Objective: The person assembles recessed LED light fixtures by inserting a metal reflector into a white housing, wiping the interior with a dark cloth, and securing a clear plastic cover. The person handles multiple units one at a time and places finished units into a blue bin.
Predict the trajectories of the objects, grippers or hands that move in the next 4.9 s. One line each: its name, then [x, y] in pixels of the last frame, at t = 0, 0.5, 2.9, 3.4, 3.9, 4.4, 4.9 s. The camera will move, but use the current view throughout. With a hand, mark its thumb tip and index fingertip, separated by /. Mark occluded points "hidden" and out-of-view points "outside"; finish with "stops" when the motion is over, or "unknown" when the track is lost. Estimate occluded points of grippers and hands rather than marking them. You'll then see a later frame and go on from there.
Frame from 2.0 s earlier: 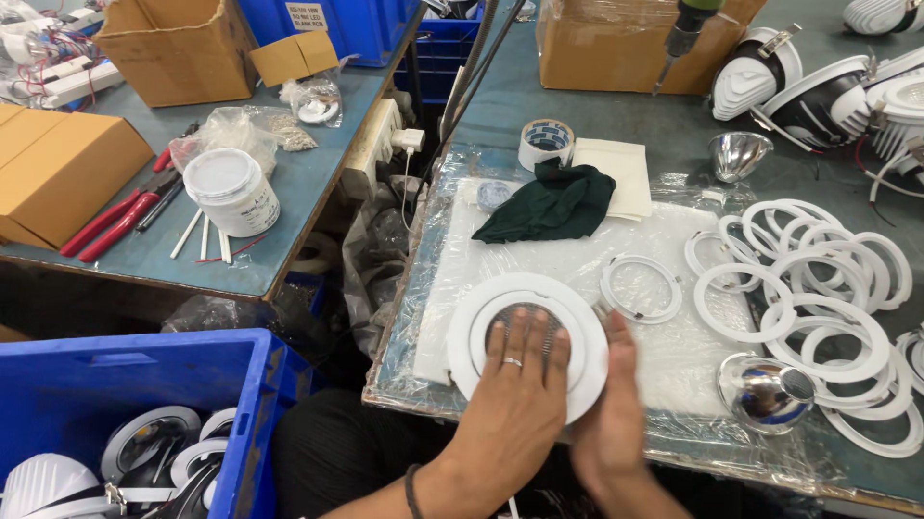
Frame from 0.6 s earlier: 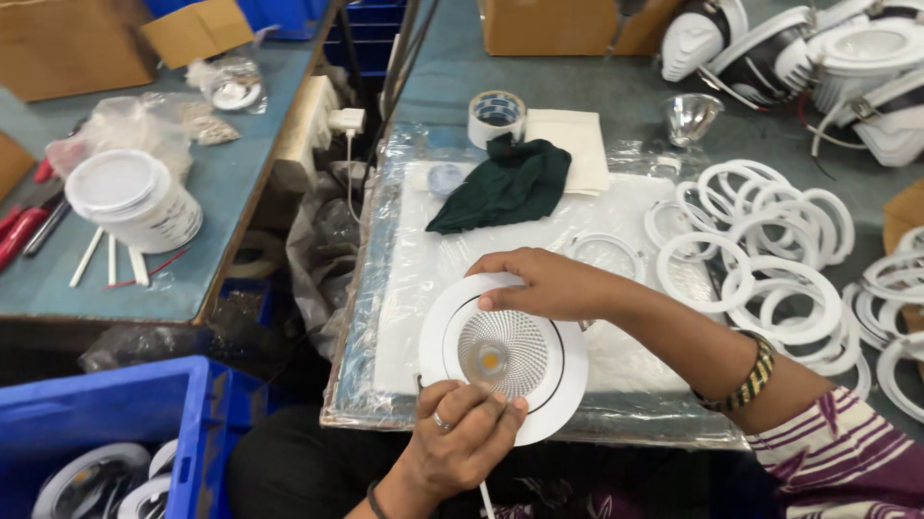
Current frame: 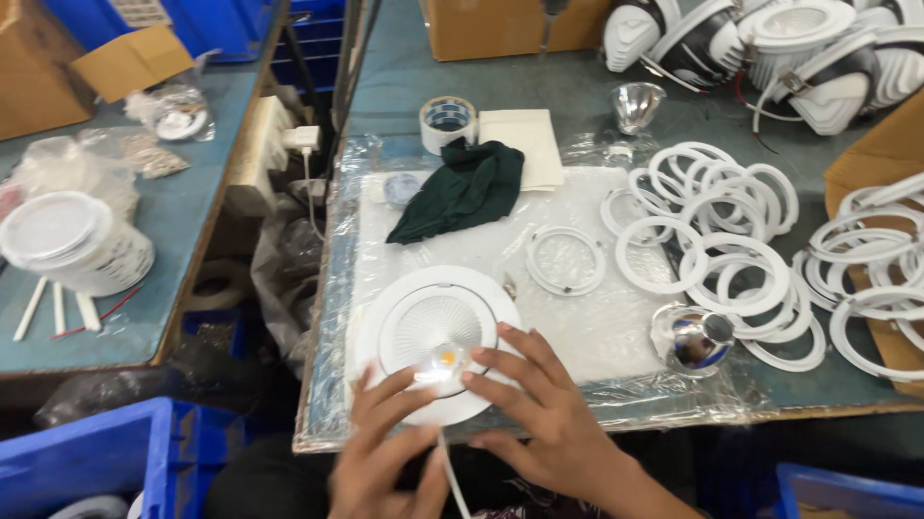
white downlight with faceted reflector and cover: [439, 343] [528, 266] hidden hidden hidden hidden hidden
white downlight housing with yellow LED and wire: hidden hidden outside outside outside [427, 398] [479, 401]
left hand: [435, 445]/[422, 429] [370, 420]/[345, 396] outside outside outside [394, 506]/[376, 499] [436, 476]/[428, 378]
right hand: [481, 435]/[476, 380] [557, 267]/[562, 233] unknown

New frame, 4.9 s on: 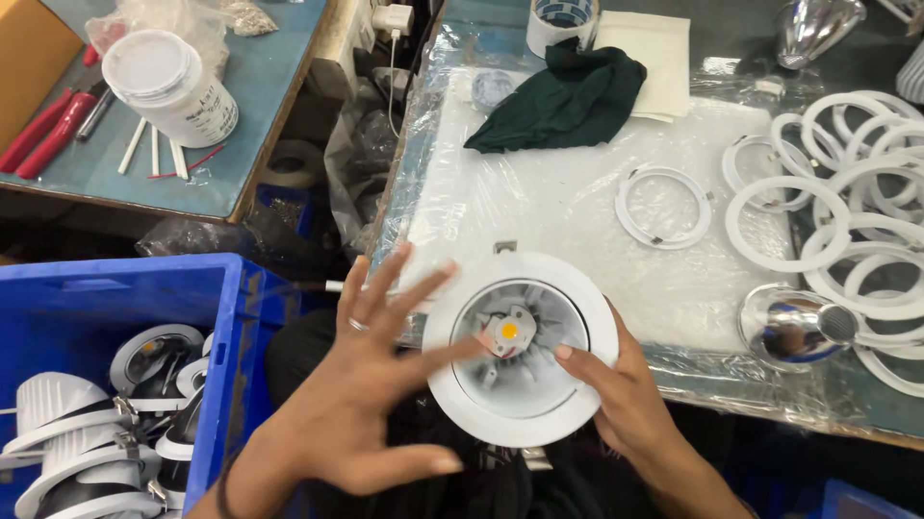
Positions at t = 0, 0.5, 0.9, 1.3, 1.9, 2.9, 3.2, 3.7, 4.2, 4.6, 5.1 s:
white downlight housing with yellow LED and wire: [520, 349] [499, 311] [481, 332] [465, 320] [458, 298] [493, 276] [500, 279] [490, 279] [491, 283] [487, 284] [485, 289]
dark green cloth: [566, 101] [566, 101] [575, 93] [620, 62] [578, 240] [724, 232] [613, 253] [612, 254] [614, 250] [612, 257] [607, 265]
left hand: [462, 421]/[474, 323] [454, 275]/[467, 213] [444, 308]/[464, 260] [444, 290]/[457, 241] [441, 259]/[448, 215] [485, 214]/[498, 173] [503, 210]/[522, 177] [481, 209]/[502, 179] [478, 215]/[491, 186] [462, 224]/[470, 196] [458, 232]/[465, 203]
right hand: [561, 350]/[562, 293] [658, 145]/[643, 129] [511, 148]/[507, 126] outside/[710, 2] [645, 218]/[641, 229] [861, 163]/[823, 170] [517, 290]/[504, 267] [505, 296]/[467, 276] [509, 302]/[469, 273] [501, 306]/[472, 286] [502, 324]/[461, 287]

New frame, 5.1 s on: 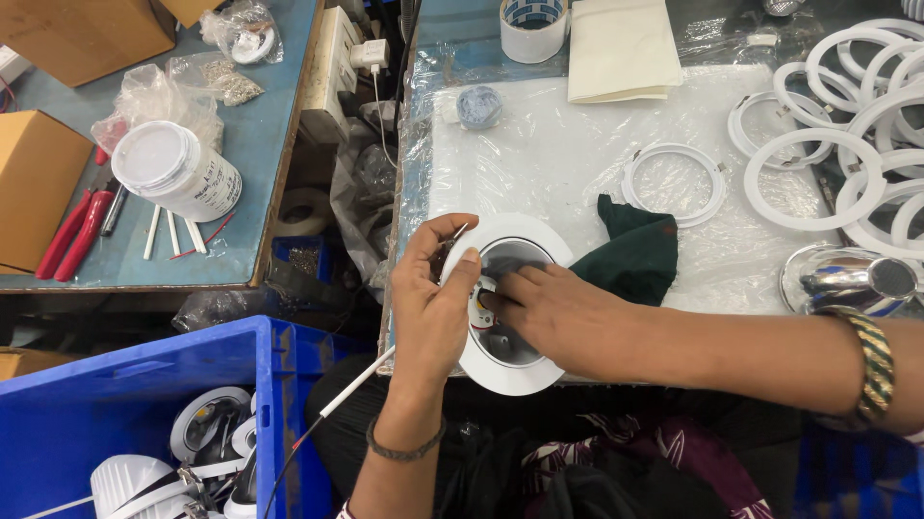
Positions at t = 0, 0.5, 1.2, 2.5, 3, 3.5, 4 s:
white downlight housing with yellow LED and wire: [513, 304] [514, 302] [509, 303] [512, 321] [503, 339] [500, 335] [500, 317]
dark green cloth: [632, 255] [635, 250] [637, 249] [628, 273] [619, 265] [623, 258] [611, 277]
left hand: [475, 253]/[475, 223] [475, 255]/[475, 225] [463, 256]/[459, 227] [469, 303]/[460, 281] [473, 368]/[439, 352] [459, 360]/[428, 333] [459, 314]/[446, 265]
right hand: [537, 334]/[488, 305] [536, 326]/[506, 307] [567, 316]/[500, 274] [532, 346]/[496, 308] [550, 340]/[523, 300] [546, 334]/[531, 312] [488, 307]/[486, 297]

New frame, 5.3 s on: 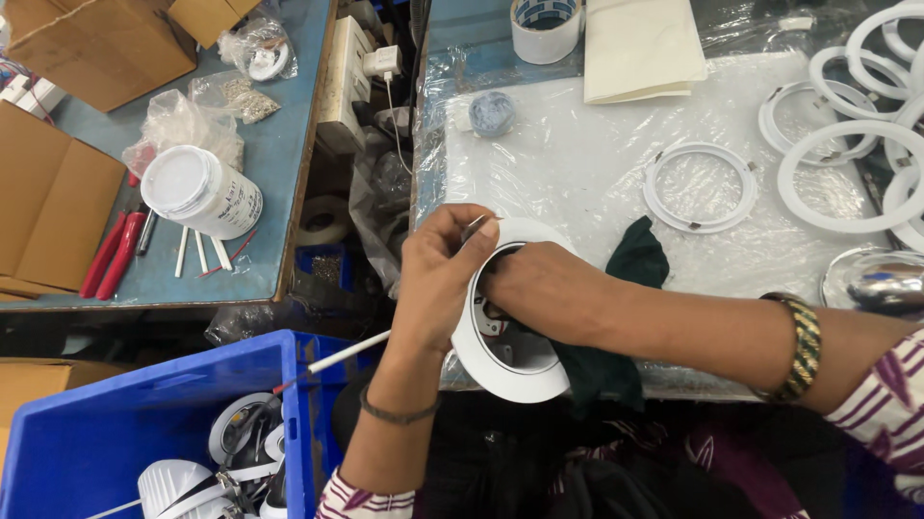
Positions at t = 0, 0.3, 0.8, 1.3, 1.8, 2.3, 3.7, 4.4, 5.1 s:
white downlight housing with yellow LED and wire: [518, 310] [515, 306] [521, 307] [525, 299] [529, 329] [516, 324] [572, 329] [574, 331] [532, 347]
dark green cloth: [618, 310] [614, 309] [644, 307] [623, 266] [613, 270] [609, 267] [655, 163] stops
shiny metal reflector cone: [876, 283] [876, 283] [876, 283] [876, 283] [876, 283] [876, 283] [876, 301] [810, 303] outside
left hand: [492, 235]/[493, 219] [515, 212]/[527, 206] [538, 217]/[551, 214] [502, 210]/[510, 201] [474, 276]/[480, 263] [454, 272]/[463, 261] [510, 290]/[494, 262] [513, 293]/[500, 267] [473, 314]/[458, 284]
right hand: [504, 303]/[503, 297] [510, 305]/[500, 294] [565, 272]/[550, 261] [515, 306]/[487, 293] [547, 345]/[517, 327] [518, 340]/[492, 333] [862, 344]/[848, 270] [821, 343]/[881, 307] outside

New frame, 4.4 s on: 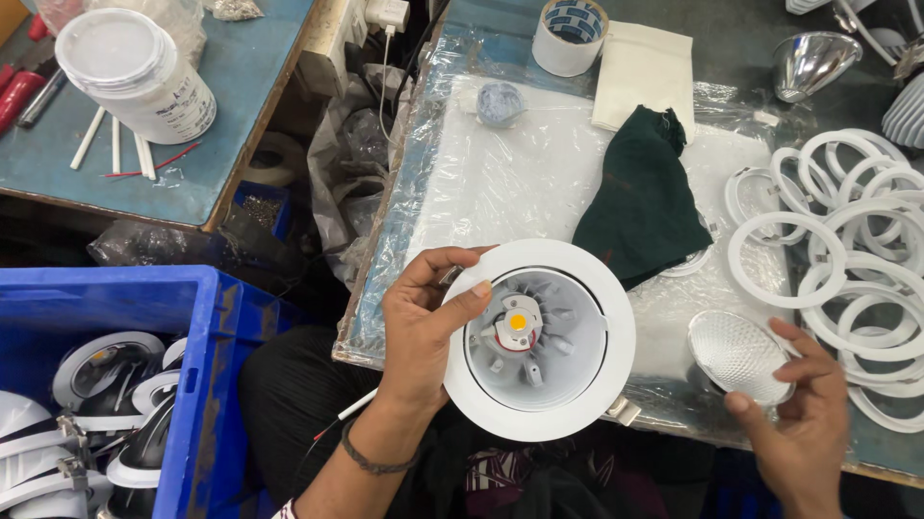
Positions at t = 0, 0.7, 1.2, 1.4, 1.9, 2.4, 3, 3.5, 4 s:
white downlight housing with yellow LED and wire: [537, 339] [483, 346] [511, 343] [552, 338] [542, 319] [546, 324] [562, 340] stops
shiny metal reflector cone: [739, 359] outside [868, 480] [744, 395] [558, 331] [554, 325] [562, 336] stops
left hand: [487, 288]/[480, 259] [434, 299]/[426, 265] [467, 292]/[459, 258] [505, 277]/[503, 253] [496, 250]/[501, 236] [501, 253]/[507, 241] [524, 273]/[528, 259] stops
right hand: [728, 395]/[779, 374] outside outside/[923, 440] [732, 481]/[815, 360] [537, 389]/[563, 292] [528, 387]/[558, 294] [523, 395]/[577, 308] [528, 393]/[593, 316] [534, 404]/[553, 330]

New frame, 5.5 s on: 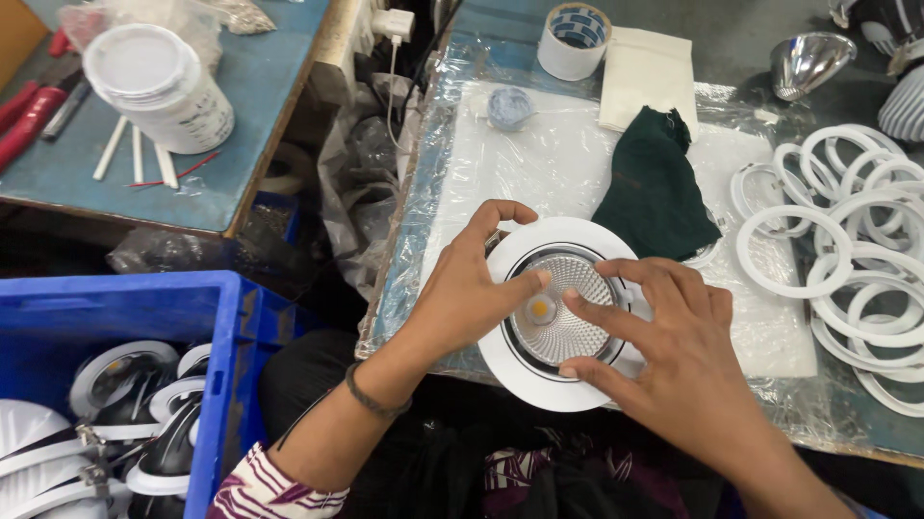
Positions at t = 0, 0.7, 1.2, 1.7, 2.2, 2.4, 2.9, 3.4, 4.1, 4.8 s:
white downlight housing with yellow LED and wire: [563, 313] [563, 339] [546, 337] [555, 337] [557, 343] [559, 350] [547, 340] [557, 339] [558, 353] [552, 353]
shiny metal reflector cone: [560, 308] [565, 336] [546, 334] [558, 334] [562, 340] [563, 347] [547, 338] [558, 335] [563, 353] [559, 354]
left hand: [541, 281]/[526, 222] [553, 306]/[539, 258] [555, 285]/[518, 269] [543, 314]/[531, 270] [551, 315]/[525, 278] [558, 319]/[532, 282] [556, 295]/[525, 269] [546, 317]/[534, 266] [569, 329]/[547, 286] [580, 326]/[542, 289]
right hand: [568, 380]/[572, 308] [579, 390]/[541, 229] [542, 393]/[507, 246] [585, 393]/[505, 249] [590, 376]/[510, 256] [591, 388]/[529, 274] [549, 399]/[516, 246] [605, 384]/[522, 256] [595, 387]/[534, 275] [586, 397]/[534, 265]

